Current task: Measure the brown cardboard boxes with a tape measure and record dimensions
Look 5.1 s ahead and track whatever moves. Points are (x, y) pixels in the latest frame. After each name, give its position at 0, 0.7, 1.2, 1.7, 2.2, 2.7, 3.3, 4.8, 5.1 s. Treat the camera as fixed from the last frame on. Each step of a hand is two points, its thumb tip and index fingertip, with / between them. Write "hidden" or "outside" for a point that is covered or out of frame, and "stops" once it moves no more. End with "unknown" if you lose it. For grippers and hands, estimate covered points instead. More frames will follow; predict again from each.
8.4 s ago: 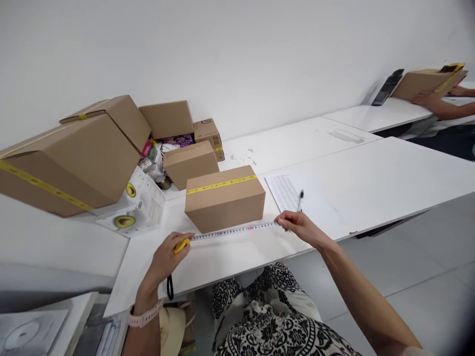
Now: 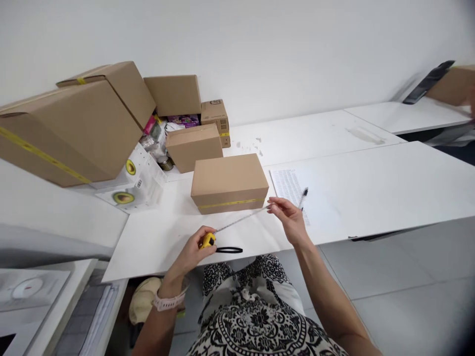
yellow tape measure: (209, 240) (193, 211) (180, 184) (174, 196) (218, 255) (239, 250) (247, 254) stops
brown cardboard box with yellow tape: (229, 183) (229, 183) (229, 183) (228, 193) (226, 199) stops
left hand: (217, 246)/(216, 233) (196, 210)/(193, 199) (183, 180)/(181, 175) (176, 190)/(180, 181) (219, 236)/(224, 232) (241, 230)/(246, 228) (250, 249)/(254, 224) (245, 247)/(248, 223) (245, 247)/(249, 224)
right hand: (274, 204)/(273, 198) (259, 203)/(258, 193) (249, 212)/(254, 198) (263, 194)/(270, 179) (263, 161)/(255, 155) (243, 172)/(241, 175) (242, 174)/(245, 177) stops

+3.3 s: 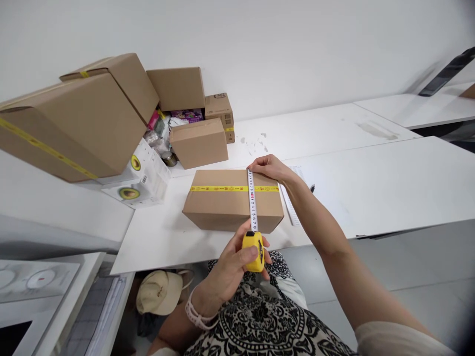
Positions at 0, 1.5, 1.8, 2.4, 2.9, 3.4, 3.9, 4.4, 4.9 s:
yellow tape measure: (253, 251) (250, 252) (250, 253) (289, 260) (315, 241) (327, 228) (331, 231) stops
black and clear pen: (312, 189) (312, 189) (312, 189) (312, 189) (312, 189) (368, 167) (346, 187) (345, 185) (343, 185)
left hand: (258, 247)/(260, 221) (253, 245)/(255, 220) (253, 245)/(256, 221) (303, 286)/(282, 218) (323, 256)/(321, 226) (338, 241)/(330, 217) (339, 244)/(332, 211) stops
right hand: (248, 170)/(250, 173) (248, 169)/(251, 174) (247, 170)/(251, 174) (316, 234)/(309, 231) (313, 193)/(321, 196) (348, 177)/(345, 172) (321, 185)/(319, 189) (316, 190)/(325, 196) (316, 191)/(324, 197)

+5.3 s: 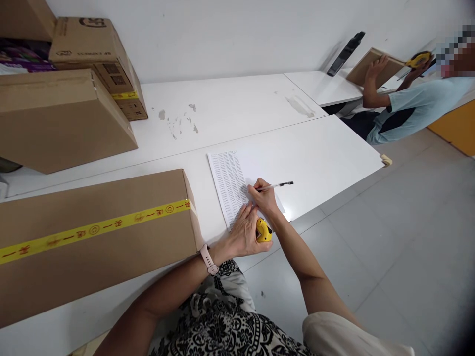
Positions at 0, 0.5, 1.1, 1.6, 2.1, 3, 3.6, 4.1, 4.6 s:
black and clear pen: (272, 186) (273, 186) (273, 186) (273, 186) (273, 186) (275, 185) (274, 185) (275, 186) (257, 192)
right hand: (250, 187)/(257, 192) (250, 187)/(258, 192) (251, 186)/(258, 192) (252, 186)/(260, 191) (252, 186)/(260, 191) (252, 186)/(260, 191) (253, 186)/(261, 191) (254, 186)/(261, 191) (255, 181)/(250, 178)

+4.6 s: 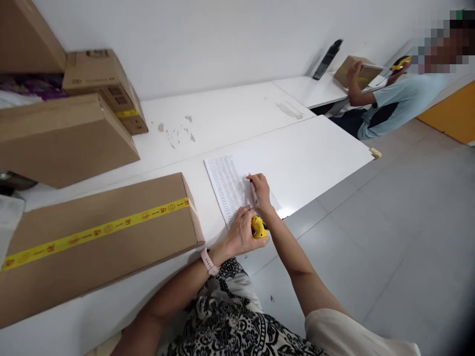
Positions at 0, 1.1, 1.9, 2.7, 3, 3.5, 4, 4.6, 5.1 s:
yellow tape measure: (259, 227) outside (28, 349) (34, 336) (44, 322) outside outside outside outside
brown cardboard box with yellow tape: (102, 240) (102, 240) (102, 240) (102, 240) (102, 240) (119, 275) (87, 310) hidden hidden
black and clear pen: (253, 192) (195, 266) stops
left hand: (267, 241)/(260, 214) outside (51, 355)/(66, 300) (60, 333)/(67, 290) (67, 329)/(71, 287) outside/(32, 314) outside/(43, 305) outside/(42, 306) outside/(39, 308)
right hand: (250, 181)/(245, 179) outside (202, 250)/(205, 228) (202, 229)/(209, 216) (202, 223)/(208, 217) (194, 200)/(206, 205) (190, 197)/(201, 197) stops

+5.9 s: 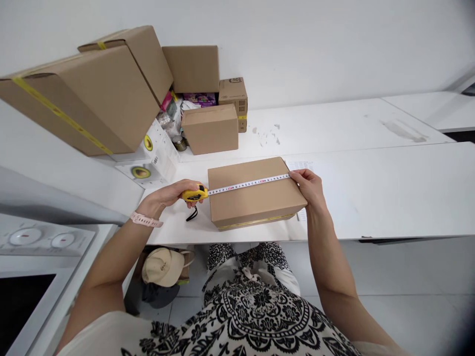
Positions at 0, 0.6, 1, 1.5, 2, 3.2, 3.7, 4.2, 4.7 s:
yellow tape measure: (194, 195) (205, 199) (236, 241) (253, 247) (274, 267) (272, 261) (269, 258) (266, 254) (252, 251)
left hand: (200, 189)/(207, 195) (210, 206)/(218, 198) (242, 252)/(247, 219) (263, 266)/(254, 217) (280, 263)/(275, 224) (277, 249)/(264, 218) (272, 242)/(264, 218) (268, 242)/(266, 221) (258, 224)/(257, 238)
right hand: (289, 173)/(293, 177) (296, 170)/(299, 176) (299, 199)/(282, 192) (272, 221)/(271, 221) unknown

